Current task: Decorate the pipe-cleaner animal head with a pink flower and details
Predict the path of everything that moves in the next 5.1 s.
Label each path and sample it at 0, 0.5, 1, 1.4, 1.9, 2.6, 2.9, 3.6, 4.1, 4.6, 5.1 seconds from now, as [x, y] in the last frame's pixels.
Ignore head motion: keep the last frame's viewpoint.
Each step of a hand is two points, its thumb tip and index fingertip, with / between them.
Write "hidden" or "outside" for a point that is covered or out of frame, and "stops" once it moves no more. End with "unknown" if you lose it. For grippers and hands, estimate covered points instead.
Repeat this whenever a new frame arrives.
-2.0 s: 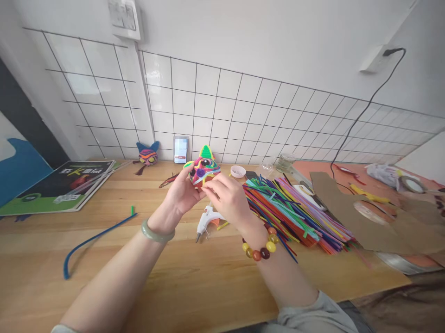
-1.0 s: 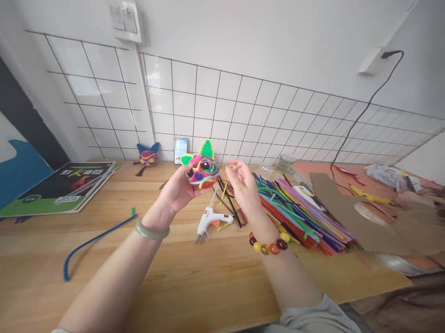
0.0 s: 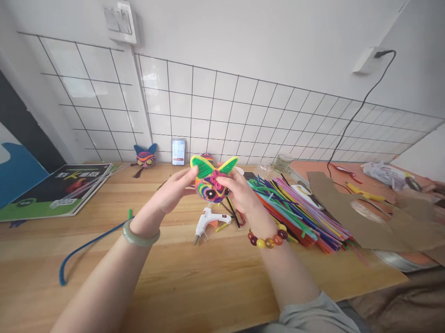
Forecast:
multicolored pipe-cleaner animal head with green ears: [212, 185] [197, 205] [194, 208] [172, 212] [173, 209] [195, 217] [201, 204] [208, 197] [208, 196] stops
left hand: [201, 169]/[211, 172] [193, 170]/[193, 173] [195, 178]/[192, 180] [184, 186]/[175, 194] [184, 180]/[180, 185] [203, 188]/[203, 194] [206, 181]/[204, 174] [215, 191]/[216, 190] [217, 193]/[215, 190] stops
right hand: [214, 178]/[215, 170] [198, 202]/[197, 187] [195, 206]/[194, 190] [204, 189]/[206, 174] [206, 188]/[206, 176] [197, 198]/[197, 200] [207, 185]/[210, 193] [213, 179]/[214, 188] [213, 179]/[216, 187] [216, 177]/[215, 182] [216, 177]/[214, 179]

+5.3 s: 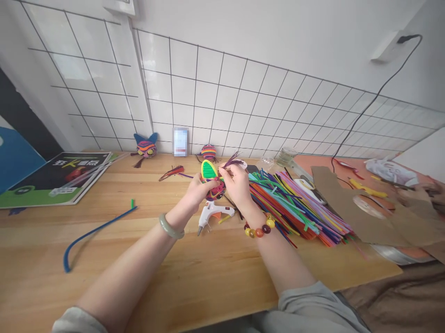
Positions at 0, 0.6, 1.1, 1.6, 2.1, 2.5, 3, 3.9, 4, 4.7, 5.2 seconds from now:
multicolored pipe-cleaner animal head with green ears: [213, 185] [216, 186] [219, 189] [219, 191] [216, 190] [218, 190] [207, 168] [194, 170] [194, 170] [189, 159] [199, 163]
left hand: [221, 183]/[216, 180] [226, 184]/[223, 180] [229, 188]/[225, 183] [228, 187]/[224, 182] [222, 181]/[222, 183] [216, 174]/[221, 184] [156, 149]/[154, 151] [156, 146]/[161, 151] [155, 144]/[165, 151] [189, 167]/[172, 149] [192, 172]/[180, 155]
right hand: [221, 169]/[219, 172] [223, 167]/[223, 169] [224, 169]/[223, 170] [224, 170]/[223, 171] [228, 167]/[221, 166] [226, 154]/[219, 157] [212, 137]/[210, 140] [197, 140]/[192, 141] [198, 138]/[193, 138] [197, 132]/[190, 129] [201, 130]/[194, 129]

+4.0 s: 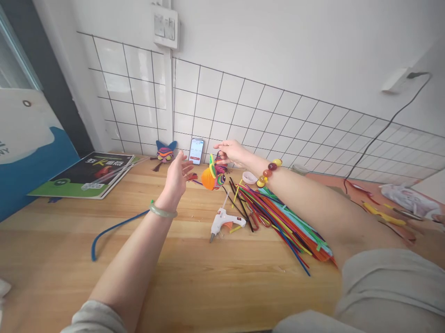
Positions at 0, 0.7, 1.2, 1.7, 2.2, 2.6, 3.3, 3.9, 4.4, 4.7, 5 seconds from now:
multicolored pipe-cleaner animal head with green ears: [212, 178] [208, 167] [217, 172] [216, 172] [208, 174] [208, 171] [213, 180] [212, 176] [218, 181] [217, 180] [210, 176]
left hand: [183, 151]/[187, 158] [207, 174]/[192, 157] [210, 179]/[199, 163] [212, 183]/[205, 165] [212, 181]/[208, 166] [202, 170]/[195, 156] [219, 177]/[216, 171] [220, 179]/[215, 169] [217, 175]/[219, 176] [218, 175]/[220, 177] [212, 168]/[215, 173]
right hand: [218, 149]/[214, 148] [219, 144]/[213, 141] [221, 142]/[216, 140] [225, 143]/[218, 141] [217, 147]/[210, 146] [215, 145]/[209, 144] [217, 147]/[211, 146] [218, 146]/[213, 144] [222, 146]/[218, 144] [224, 151]/[221, 147] [225, 161]/[225, 160]

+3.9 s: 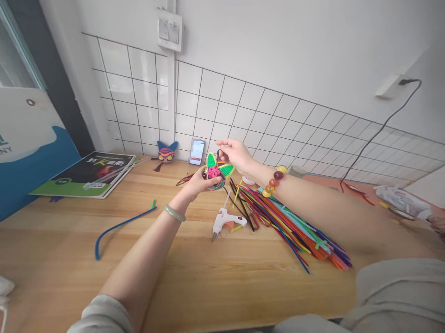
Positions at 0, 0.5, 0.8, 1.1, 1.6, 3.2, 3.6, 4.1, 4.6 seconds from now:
left hand: [223, 178]/[217, 169] [220, 174]/[221, 176] [221, 174]/[222, 177] [215, 168]/[217, 173] [221, 165]/[220, 173] unknown
right hand: [221, 146]/[216, 145] [224, 147]/[221, 144] [226, 152]/[223, 148] [227, 161]/[226, 160] [225, 175]/[221, 174] [230, 181]/[226, 182] stops

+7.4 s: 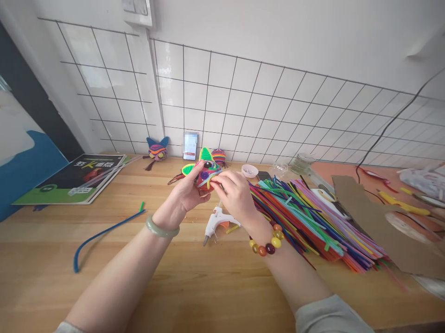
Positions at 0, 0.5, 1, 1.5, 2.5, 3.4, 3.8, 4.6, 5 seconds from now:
multicolored pipe-cleaner animal head with green ears: [208, 174] [209, 174] [209, 176] [208, 176] [208, 177] [208, 177] [211, 176] [220, 168] [220, 168]
left hand: [206, 161]/[208, 171] [207, 161]/[209, 172] [209, 163]/[210, 173] [212, 165]/[210, 176] [214, 167]/[214, 176] [212, 166]/[212, 175] [211, 164]/[215, 172] [219, 171]/[219, 169] [217, 169]/[220, 170]
right hand: [214, 182]/[211, 183] [215, 181]/[212, 184] [215, 183]/[214, 184] [215, 186]/[215, 186] [210, 190]/[216, 187] [215, 183]/[219, 184] [221, 175]/[227, 161] [224, 170]/[224, 157] [229, 170]/[225, 160]

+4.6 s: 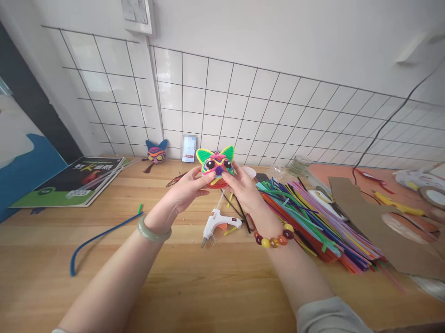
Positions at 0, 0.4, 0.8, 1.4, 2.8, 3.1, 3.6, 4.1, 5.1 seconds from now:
multicolored pipe-cleaner animal head with green ears: [217, 170] [217, 170] [218, 169] [218, 170] [227, 169] [227, 168] [226, 170] [223, 172] [228, 168]
right hand: [221, 172]/[221, 159] [226, 172]/[221, 162] [223, 173]/[222, 162] [223, 174]/[222, 161] [239, 168]/[226, 164] [240, 168]/[226, 164] [238, 167]/[224, 166] [235, 166]/[222, 170] [237, 168]/[231, 166]

